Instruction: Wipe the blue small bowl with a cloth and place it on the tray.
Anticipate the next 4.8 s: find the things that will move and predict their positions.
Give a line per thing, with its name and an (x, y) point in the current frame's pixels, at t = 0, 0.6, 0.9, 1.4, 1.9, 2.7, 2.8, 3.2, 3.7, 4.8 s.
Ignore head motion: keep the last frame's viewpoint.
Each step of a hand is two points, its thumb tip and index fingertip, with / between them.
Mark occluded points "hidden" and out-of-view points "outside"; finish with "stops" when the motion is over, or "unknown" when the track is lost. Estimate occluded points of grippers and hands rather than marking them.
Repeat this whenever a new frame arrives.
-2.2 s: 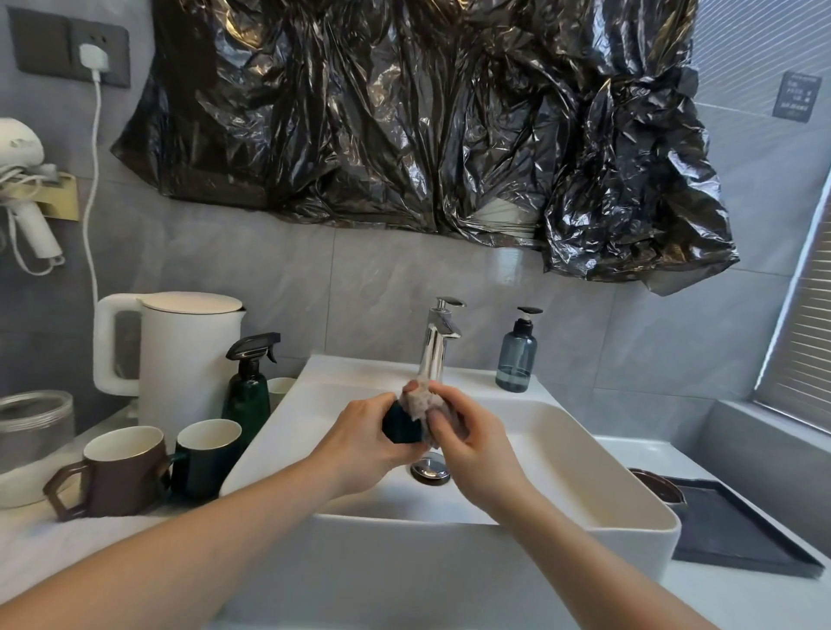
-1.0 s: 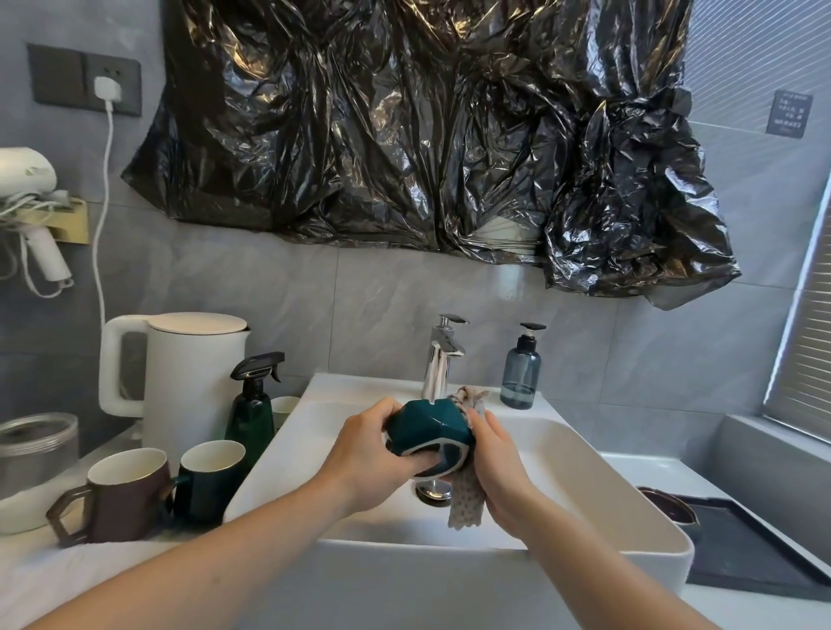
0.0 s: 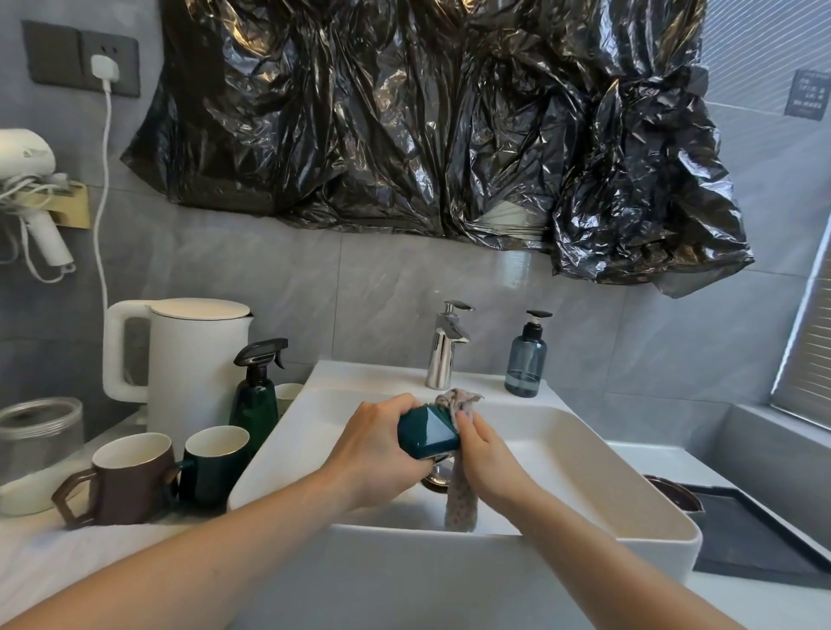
small teal ceramic bowl: (428, 431) (424, 422) (426, 428) (422, 434) (427, 428) (415, 437) (411, 439) (425, 422) (417, 412) (423, 411)
gray dotted cloth: (460, 465) (456, 464) (470, 442) (453, 407) (468, 447) (460, 420) (451, 415) (465, 455) (461, 402) (447, 407)
left hand: (437, 463)/(429, 429) (441, 430)/(425, 400) (438, 419)/(418, 401) (442, 465)/(431, 429) (443, 456)/(432, 414) (436, 456)/(416, 409) (435, 469)/(416, 424) (446, 456)/(424, 420) (423, 397)/(424, 396) (420, 360)/(447, 392)
right hand: (454, 406)/(432, 415) (459, 388)/(427, 399) (459, 387)/(441, 388) (449, 405)/(433, 410) (463, 396)/(437, 404) (440, 398)/(435, 397) (430, 406)/(428, 408) (463, 392)/(434, 402) (445, 413)/(445, 377) (424, 420)/(449, 366)

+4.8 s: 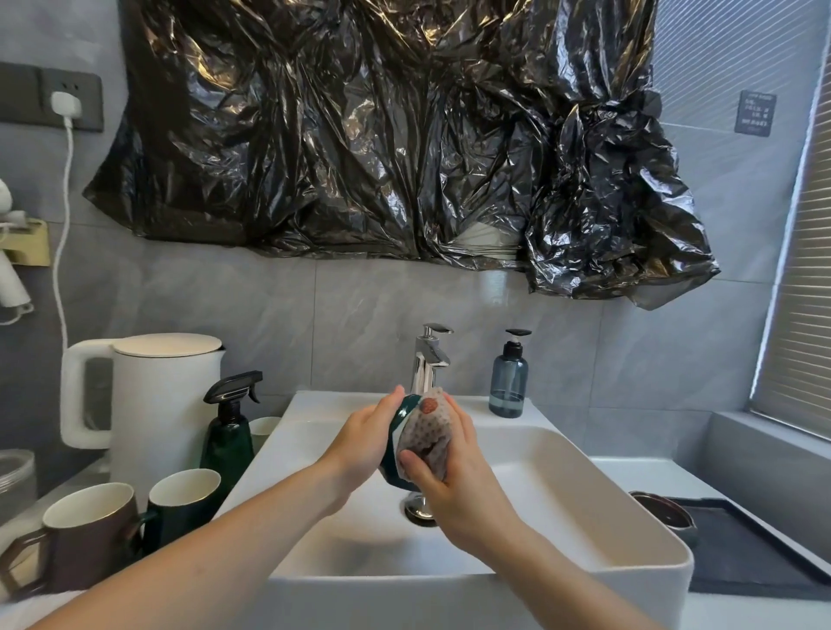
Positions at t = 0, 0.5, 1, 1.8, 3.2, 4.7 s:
small teal ceramic bowl: (403, 442) (410, 453) (416, 456) (433, 446) (417, 416) (433, 429)
gray dotted cloth: (427, 436) (423, 419) (432, 415) (472, 499) (451, 428) (459, 446)
left hand: (397, 388)/(426, 420) (413, 399)/(437, 421) (416, 402)/(426, 430) (415, 393)/(420, 426) (390, 377)/(418, 402) (452, 429)/(415, 431)
right hand: (403, 452)/(427, 393) (416, 433)/(406, 399) (426, 425)/(411, 417) (459, 399)/(431, 416) (440, 415)/(438, 385) (466, 424)/(440, 414)

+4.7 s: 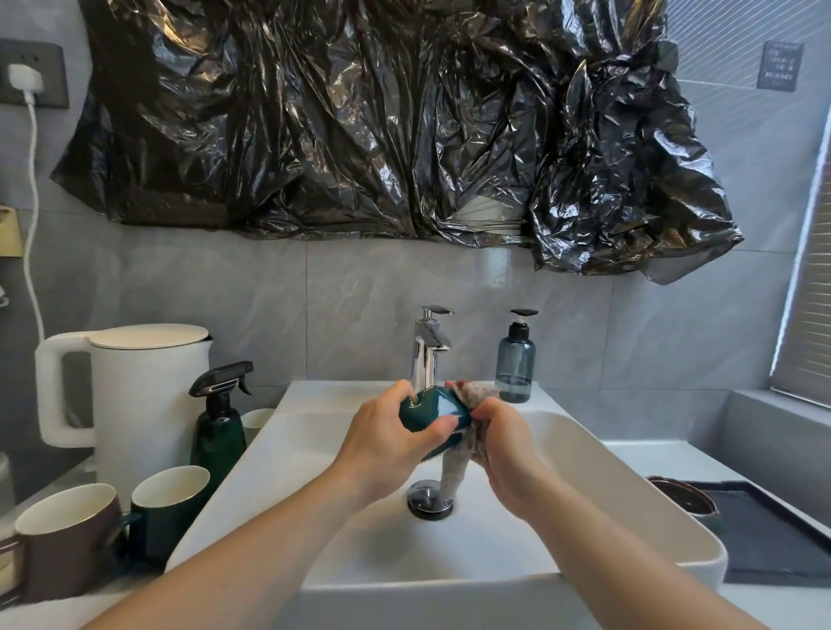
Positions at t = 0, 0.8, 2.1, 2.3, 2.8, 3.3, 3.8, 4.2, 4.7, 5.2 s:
small teal ceramic bowl: (434, 418) (432, 420) (423, 421) (415, 415) (433, 423) (423, 412) (394, 400) (323, 398) (326, 401) (414, 417)
gray dotted cloth: (464, 435) (451, 465) (468, 480) (430, 465) (474, 432) (478, 509) (452, 398) (390, 376) (337, 378) (334, 389)
left hand: (454, 418)/(414, 421) (469, 470)/(418, 374) (433, 472)/(419, 385) (441, 458)/(410, 380) (436, 469)/(425, 380) (454, 463)/(411, 377) (428, 436)/(374, 373) (365, 424)/(305, 374) (367, 429)/(305, 376) (455, 470)/(404, 381)
right hand: (470, 412)/(442, 401) (464, 422)/(438, 414) (441, 432)/(448, 440) (424, 414)/(426, 422) (461, 373)/(467, 391) (468, 441)/(465, 453) (456, 366)/(458, 370) (391, 355)/(397, 360) (367, 384)/(346, 372) (444, 407)/(429, 419)

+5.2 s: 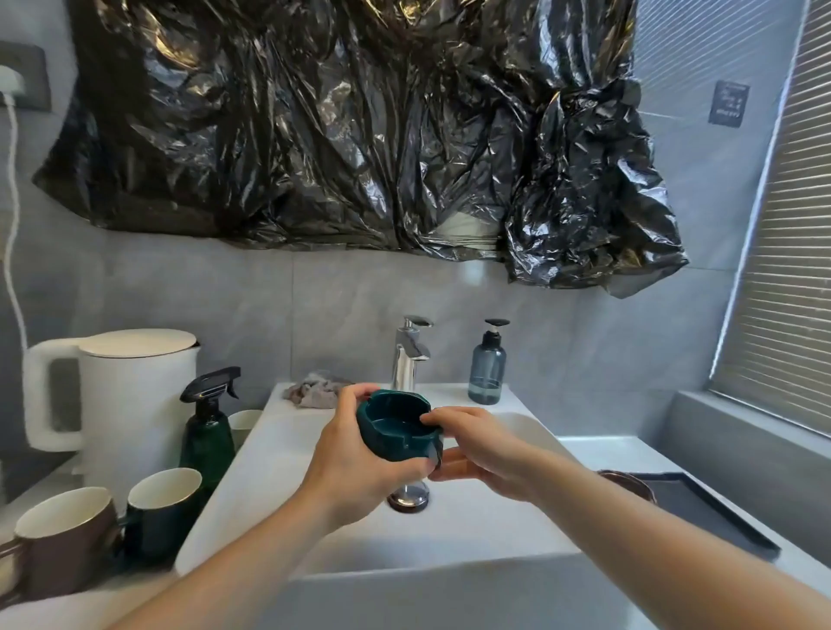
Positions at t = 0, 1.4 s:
small teal ceramic bowl: (399, 426) (697, 502)
left hand: (435, 474)/(390, 394) (505, 513)/(496, 509)
right hand: (425, 416)/(411, 427) (721, 507)/(727, 509)

